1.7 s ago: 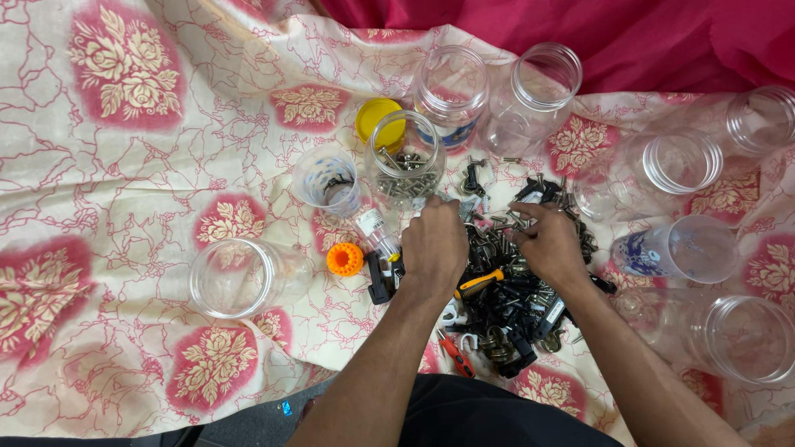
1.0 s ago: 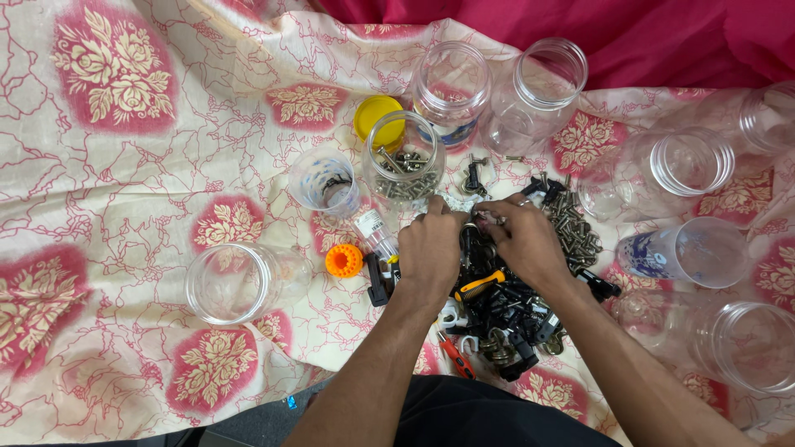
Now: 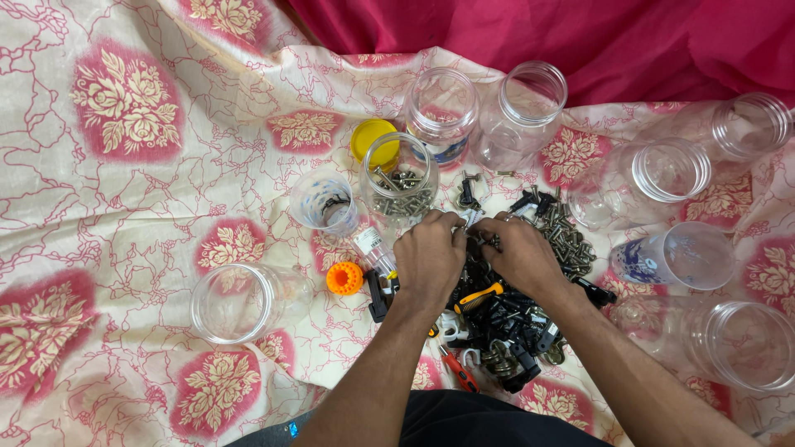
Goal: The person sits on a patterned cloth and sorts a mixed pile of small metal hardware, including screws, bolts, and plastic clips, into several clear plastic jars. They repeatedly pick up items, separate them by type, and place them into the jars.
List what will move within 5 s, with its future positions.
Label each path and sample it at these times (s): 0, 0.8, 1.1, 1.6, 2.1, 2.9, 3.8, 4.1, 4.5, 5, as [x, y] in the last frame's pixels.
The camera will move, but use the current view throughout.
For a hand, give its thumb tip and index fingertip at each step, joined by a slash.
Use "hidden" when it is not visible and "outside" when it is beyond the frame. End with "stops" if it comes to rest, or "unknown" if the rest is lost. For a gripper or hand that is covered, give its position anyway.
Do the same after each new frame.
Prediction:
long silver bolt: [456, 228] [470, 223] [482, 223] [504, 235] [506, 239] [517, 248] [516, 239] [509, 237] [509, 244] [499, 231]
silver bolt with wide head: hidden hidden [502, 236] [521, 221] [523, 231] [525, 231] [524, 225] [534, 234] [539, 229] [545, 221]
left hand: [458, 232]/[457, 226] [480, 225]/[479, 209] [485, 224]/[483, 209] [507, 239]/[508, 229] [516, 245]/[513, 232] [520, 254]/[520, 243] [514, 243]/[513, 235] [511, 241]/[509, 231] [509, 243]/[511, 235] [505, 232]/[504, 209]
right hand: [486, 250]/[476, 228] [487, 251]/[486, 239] [500, 240]/[501, 230] [536, 221]/[530, 210] [537, 232]/[529, 218] [542, 226]/[534, 217] [534, 227]/[527, 214] [543, 239]/[541, 229] [520, 237]/[509, 233] [544, 227]/[545, 213]

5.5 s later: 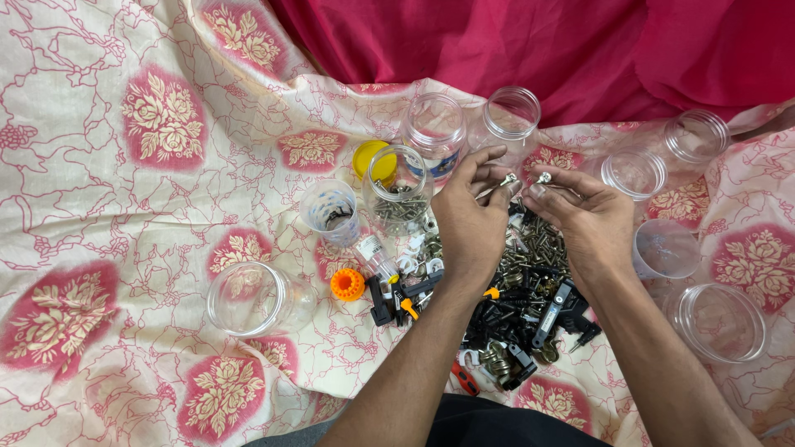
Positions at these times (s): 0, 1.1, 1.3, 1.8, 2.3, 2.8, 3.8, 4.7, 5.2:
long silver bolt: [498, 185] [388, 165] hidden hidden hidden hidden hidden hidden hidden
silver bolt with wide head: [550, 181] [414, 167] hidden hidden hidden hidden hidden hidden hidden
short silver bolt: [496, 188] [496, 188] [496, 188] [496, 188] [494, 185] [497, 198] [504, 229] [534, 232] [529, 230]
small silver bolt: hidden hidden hidden hidden hidden hidden [495, 224] [519, 236] [518, 234]
left hand: [509, 187]/[503, 147] [397, 170]/[382, 147] [399, 170]/[385, 144] [480, 207]/[475, 190] [470, 211]/[473, 199] [466, 209]/[466, 198] [496, 223]/[493, 218] [518, 239]/[515, 231] [524, 241]/[515, 230]
right hand: [544, 191]/[541, 170] [427, 175]/[419, 149] [439, 174]/[429, 152] [505, 215]/[509, 192] [496, 199]/[505, 189] [489, 192]/[494, 191] [508, 237]/[504, 231] [536, 239]/[541, 220] [535, 241]/[526, 219]

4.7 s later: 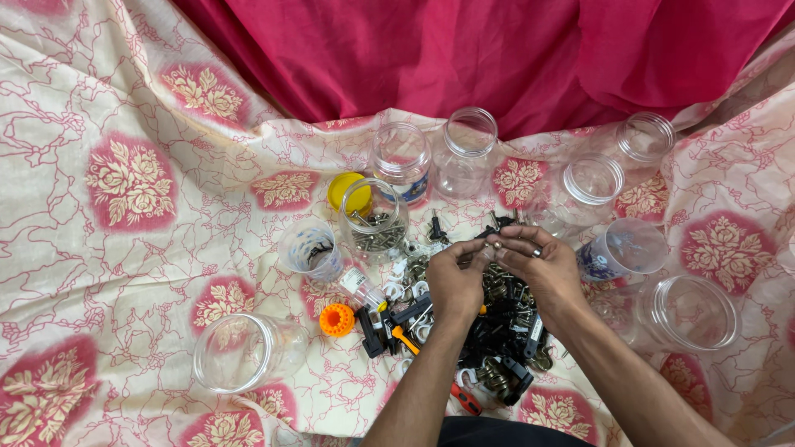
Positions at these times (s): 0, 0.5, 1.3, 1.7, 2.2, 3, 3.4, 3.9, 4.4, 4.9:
short silver bolt: [498, 246] [491, 245] [506, 236] [471, 222] hidden hidden hidden hidden hidden hidden
small silver bolt: [487, 250] [486, 248] [488, 240] [460, 221] [361, 201] hidden hidden hidden hidden hidden
silver flat-head bolt: hidden hidden hidden hidden hidden hidden hidden [467, 250] [476, 237] [462, 233]
silver flat-head bolt: hidden hidden hidden hidden hidden hidden hidden [493, 254] [485, 246] [491, 237]
left hand: [487, 252]/[483, 245] [492, 254]/[482, 244] [491, 247]/[484, 231] [466, 224]/[457, 209] [372, 202]/[351, 178] [467, 273]/[462, 252] [461, 282]/[468, 267] [461, 242]/[460, 245] [477, 236]/[475, 229] [461, 231]/[463, 219]
right hand: [503, 251]/[505, 232] [502, 253]/[491, 232] [512, 242]/[510, 225] [479, 226]/[472, 212] [384, 200]/[374, 181] [490, 231]/[479, 206] [484, 229]/[474, 223] [500, 253]/[493, 248] [486, 250]/[481, 236] [494, 244]/[489, 231]

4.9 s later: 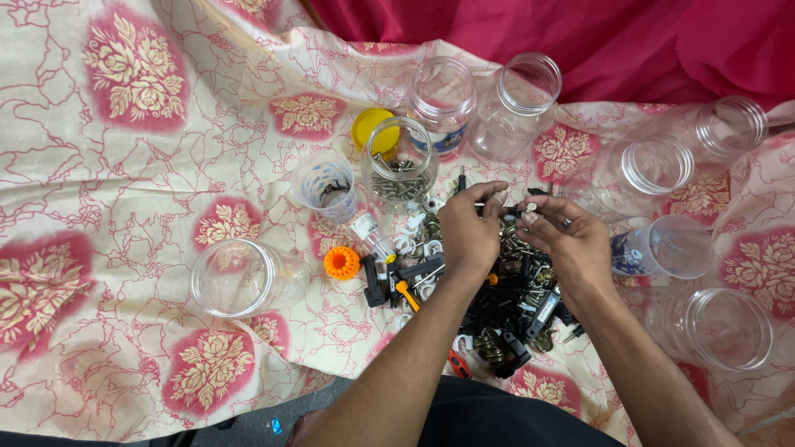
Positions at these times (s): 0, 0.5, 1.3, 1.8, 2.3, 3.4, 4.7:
silver flat-head bolt: [499, 197] [511, 202] [516, 194] [522, 192] [523, 188] [456, 134] hidden
silver flat-head bolt: [530, 209] [537, 202] [534, 194] [545, 194] [556, 189] [480, 137] hidden
left hand: [500, 194]/[504, 182] [512, 211]/[515, 182] [511, 203]/[519, 171] [515, 198]/[527, 168] [515, 196]/[528, 166] [460, 147]/[451, 123] [465, 208]/[480, 189]
right hand: [532, 216]/[529, 201] [541, 217]/[538, 201] [544, 212]/[545, 194] [550, 208]/[550, 189] [556, 206]/[552, 177] [480, 152]/[476, 127] [584, 231]/[580, 212]

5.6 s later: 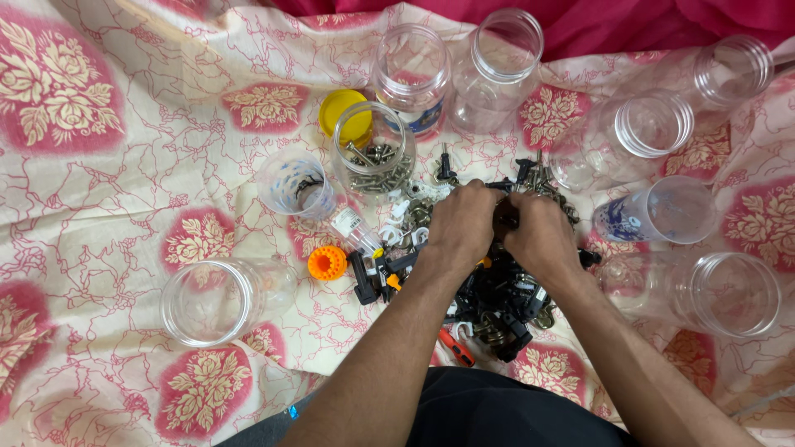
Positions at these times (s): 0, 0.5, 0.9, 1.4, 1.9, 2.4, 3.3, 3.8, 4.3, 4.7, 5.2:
silver screw: hidden [497, 200] [516, 181] [515, 185] [514, 180] [515, 180] [519, 174] [522, 176] [530, 176] [517, 177] [513, 173]
silver screw: hidden hidden [524, 192] [523, 200] [527, 188] [529, 176] [535, 173] [539, 171] [541, 172] [525, 190] [524, 182]
left hand: [482, 216]/[499, 202] [500, 211]/[499, 192] [518, 181]/[523, 197] [518, 186]/[516, 185] [516, 197]/[512, 169] [519, 187]/[511, 171] [523, 174]/[520, 173] [526, 176]/[523, 170] [528, 180]/[526, 172] [522, 173]/[520, 168] [516, 168]/[513, 165]
right hand: [515, 234]/[509, 202] [509, 219]/[508, 204] [527, 198]/[531, 183] [522, 205]/[525, 179] [534, 196]/[526, 172] [539, 190]/[538, 171] [542, 185]/[552, 172] [551, 178]/[552, 169] [550, 182]/[547, 174] [539, 188]/[536, 181] [533, 191]/[529, 183]

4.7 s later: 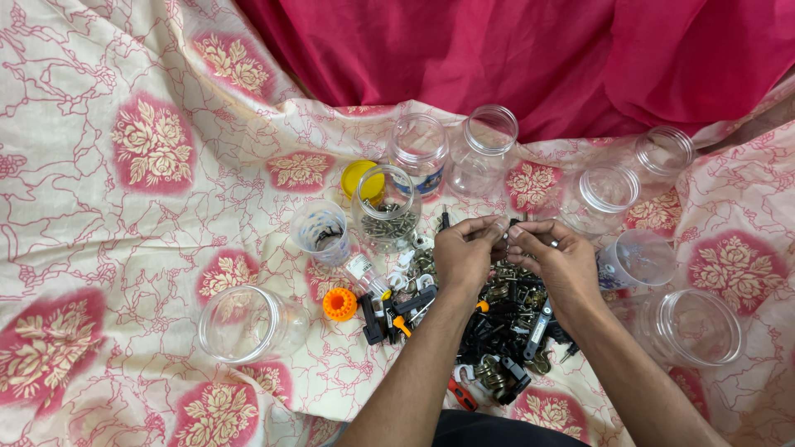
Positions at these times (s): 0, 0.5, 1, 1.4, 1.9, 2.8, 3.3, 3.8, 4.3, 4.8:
silver screw: [501, 225] [498, 222] [498, 225] [502, 228] [500, 227] [506, 233] [503, 229] [497, 224] [473, 190] [384, 177]
silver screw: [508, 235] [507, 228] [506, 230] [510, 232] [507, 239] [516, 226] [513, 226] [507, 231] [492, 205] [398, 184]
left hand: [504, 221]/[503, 219] [500, 217]/[498, 216] [500, 222]/[497, 217] [501, 224]/[500, 221] [500, 225]/[498, 233] [507, 232]/[504, 236] [503, 226]/[503, 225] [498, 221]/[498, 218] [472, 194]/[469, 180] [388, 186]/[369, 154]
right hand: [518, 232]/[517, 228] [514, 234]/[511, 230] [518, 231]/[514, 224] [521, 233]/[519, 224] [518, 236]/[517, 223] [523, 227]/[519, 226] [522, 227]/[516, 226] [515, 230]/[507, 232] [505, 209]/[494, 202] [405, 185]/[401, 163]

